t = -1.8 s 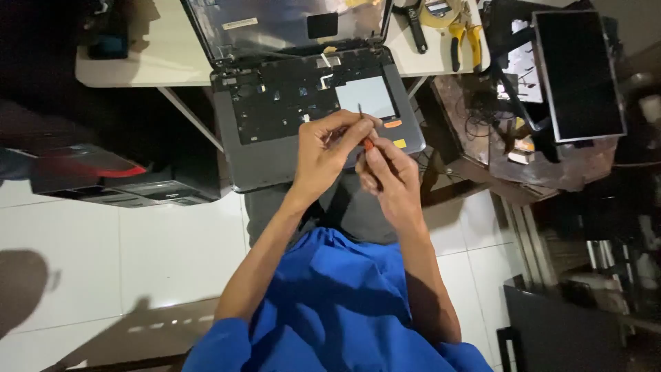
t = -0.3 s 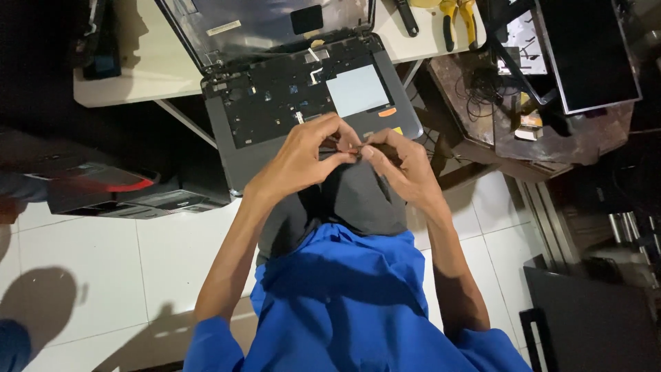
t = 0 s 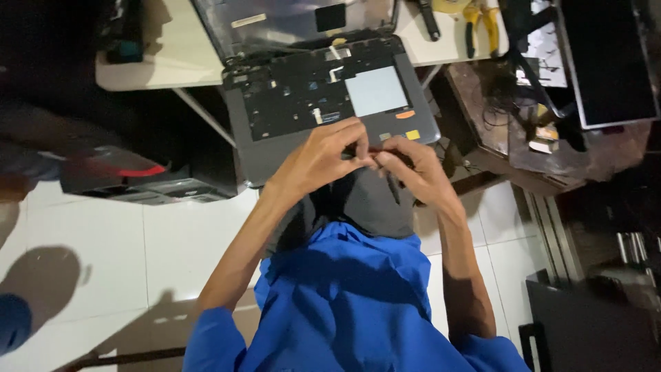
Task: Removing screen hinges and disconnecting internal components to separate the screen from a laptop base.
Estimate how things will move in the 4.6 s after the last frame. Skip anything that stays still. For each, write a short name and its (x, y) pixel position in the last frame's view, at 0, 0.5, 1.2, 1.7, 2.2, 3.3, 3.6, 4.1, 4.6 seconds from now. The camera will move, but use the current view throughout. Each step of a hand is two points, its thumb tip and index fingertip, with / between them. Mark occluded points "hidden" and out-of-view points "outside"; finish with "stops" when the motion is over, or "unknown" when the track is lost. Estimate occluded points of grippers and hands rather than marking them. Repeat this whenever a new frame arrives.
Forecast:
small orange-handled screwdriver: (372, 153) (445, 44) (420, 13) (398, 7) (392, 8) (380, 18) (379, 16) (380, 27) hidden
dark grey laptop base: (328, 105) (331, 110) (331, 83) (332, 59) (333, 44) (328, 47) stops
laptop screen back cover: (297, 21) (297, 21) outside outside outside outside outside outside outside
left hand: (375, 164)/(360, 155) (340, 159)/(372, 121) (348, 147)/(374, 97) (349, 114)/(375, 64) (351, 92)/(375, 45) (350, 91)/(373, 40) (351, 84)/(373, 36) (352, 84)/(374, 37) (351, 89)/(372, 38)
right hand: (376, 154)/(371, 155) (451, 50)/(439, 48) (418, 17)/(418, 7) (396, 10)/(397, 4) (394, 10)/(396, 6) (380, 23)/(394, 22) (415, 22)/(411, 34) (405, 32)/(406, 40) (409, 20)/(413, 26)

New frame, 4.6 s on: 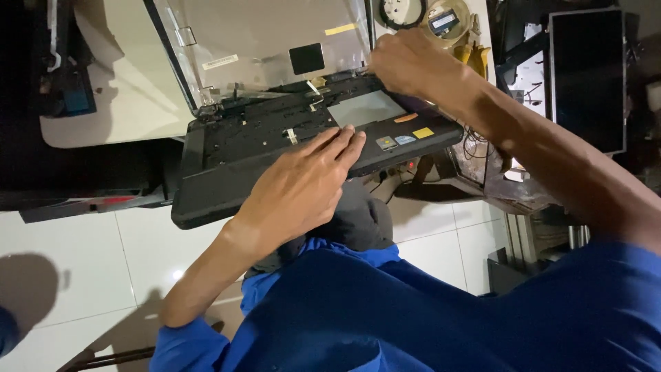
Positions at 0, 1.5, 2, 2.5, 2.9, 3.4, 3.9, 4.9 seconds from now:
small orange-handled screwdriver: hidden hidden (366, 69) (369, 65) (371, 62) (374, 58) (356, 53) (350, 73)
dark grey laptop base: (313, 141) (312, 141) (312, 141) (312, 141) (309, 139) (303, 140) (304, 145) (298, 152)
left hand: (338, 182)/(361, 135) (337, 183)/(361, 137) (338, 185)/(362, 138) (339, 184)/(361, 135) (332, 180)/(359, 137) (318, 184)/(350, 140) (320, 188)/(351, 149) (316, 202)/(344, 175)
right hand: (397, 63)/(401, 68) (376, 65)/(374, 57) (376, 65)/(399, 71) (376, 62)/(376, 60) (356, 77)/(389, 64) (375, 50)/(402, 55) (363, 58)/(358, 49) (358, 69)/(345, 60)

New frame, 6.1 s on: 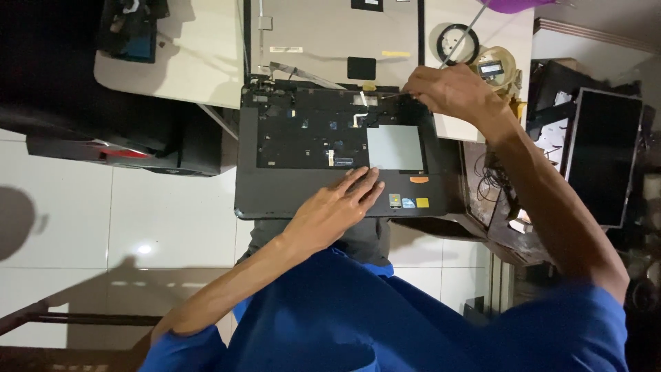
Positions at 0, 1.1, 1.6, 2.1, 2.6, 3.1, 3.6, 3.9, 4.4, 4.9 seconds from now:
small orange-handled screwdriver: (405, 93) (502, 54) (498, 56) (463, 120) (454, 105) (457, 117) (461, 106) (464, 98) (468, 86) (475, 89)
laptop screen back cover: (335, 33) (335, 33) (335, 33) (335, 33) (335, 33) (335, 33) (349, 56) (348, 57) (353, 57) (353, 57)
left hand: (340, 206)/(382, 183) (337, 208)/(381, 184) (329, 210)/(373, 188) (336, 207)/(376, 190) (264, 94)/(238, 64) (259, 71)/(271, 68) (258, 89)/(257, 55) (249, 67)/(253, 59) (257, 61)/(262, 54) (259, 63)/(256, 50)
right hand: (419, 93)/(404, 88) (492, 49)/(498, 51) (501, 48)/(487, 49) (452, 107)/(448, 92) (440, 91)/(436, 77) (443, 101)/(437, 92) (437, 84)/(437, 82) (429, 87)/(434, 89) (450, 84)/(460, 91) (455, 85)/(456, 85)

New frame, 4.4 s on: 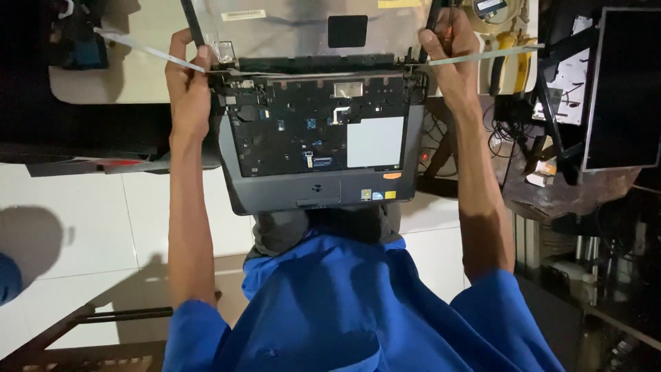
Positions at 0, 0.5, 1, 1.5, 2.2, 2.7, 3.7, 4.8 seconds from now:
small orange-handled screwdriver: (448, 35) (456, 38) (459, 39) (459, 41) (453, 65) (449, 80) (342, 135) (223, 124)
laptop screen back cover: (312, 23) (316, 23) (317, 24) (320, 20) (325, 12) (328, 8) (319, 18) (314, 17)
left hand: (204, 49)/(207, 39) (203, 52)/(198, 35) (208, 54)/(199, 29) (203, 34)/(213, 15) (197, 15)/(204, 24) (202, 13)/(211, 30) (210, 36)/(199, 20) (194, 70)/(201, 48)
right hand: (426, 37)/(441, 43) (432, 37)/(435, 36) (434, 38)/(443, 48) (434, 37)/(441, 43) (443, 67)/(442, 87) (421, 72)/(422, 63) (315, 129)/(311, 119) (209, 123)/(198, 98)

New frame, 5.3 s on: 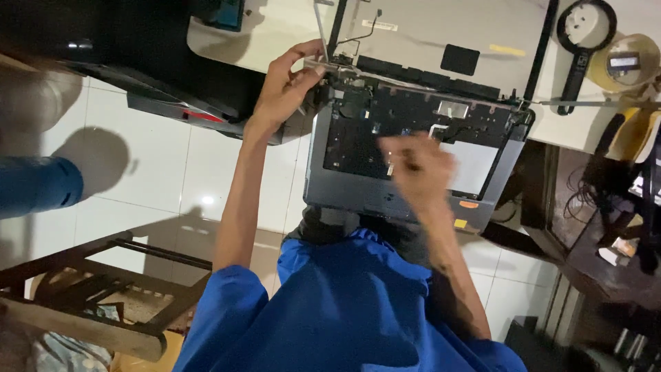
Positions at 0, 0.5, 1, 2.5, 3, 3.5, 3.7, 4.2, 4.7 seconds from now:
small orange-handled screwdriver: (411, 160) (563, 120) (562, 110) (571, 69) (572, 59) (471, 19) (434, 4) outside outside
dark grey laptop base: (413, 154) (404, 151) (406, 152) (411, 139) (414, 130) (404, 125) stops
left hand: (323, 69)/(325, 46) (333, 77)/(335, 65) (324, 76)/(314, 78) (308, 118)/(314, 144) (315, 97)/(323, 118) (314, 100)/(296, 128) (317, 102)/(297, 129) (314, 101)/(301, 128) (312, 102)/(303, 125)
right hand: (387, 145)/(388, 148) (543, 107)/(553, 139) (535, 96)/(539, 97) (534, 69)/(542, 84) (547, 56)/(557, 81) (505, 58)/(490, 77) outside outside outside

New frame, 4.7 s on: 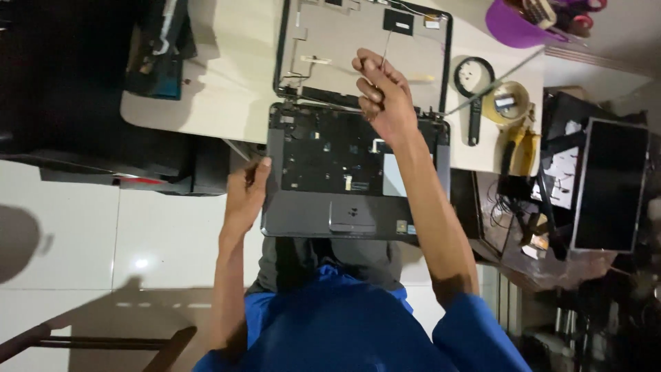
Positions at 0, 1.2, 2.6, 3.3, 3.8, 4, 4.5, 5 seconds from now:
small orange-handled screwdriver: (380, 70) (519, 184) (459, 191) (472, 172) (466, 173) (465, 173) (460, 171) (451, 167)
dark grey laptop base: (356, 170) (351, 173) (347, 163) (363, 143) (363, 140) (361, 139) (359, 133) (355, 121)
laptop screen back cover: (362, 50) (362, 50) (362, 50) (370, 30) (371, 38) (369, 38) (371, 39) (376, 42)
left hand: (268, 161)/(261, 184) (266, 160)/(268, 170) (251, 135)/(249, 143) (268, 126)/(267, 135) (282, 171)/(271, 146) (305, 198)/(271, 158) (295, 190)/(269, 149) (284, 169)/(252, 140)
right hand: (370, 65)/(358, 55) (496, 169)/(499, 162) (444, 181)/(440, 196) (451, 157)/(451, 164) (450, 156)/(445, 161) (448, 156)/(445, 162) (446, 154)/(443, 159) (438, 157)/(437, 156)

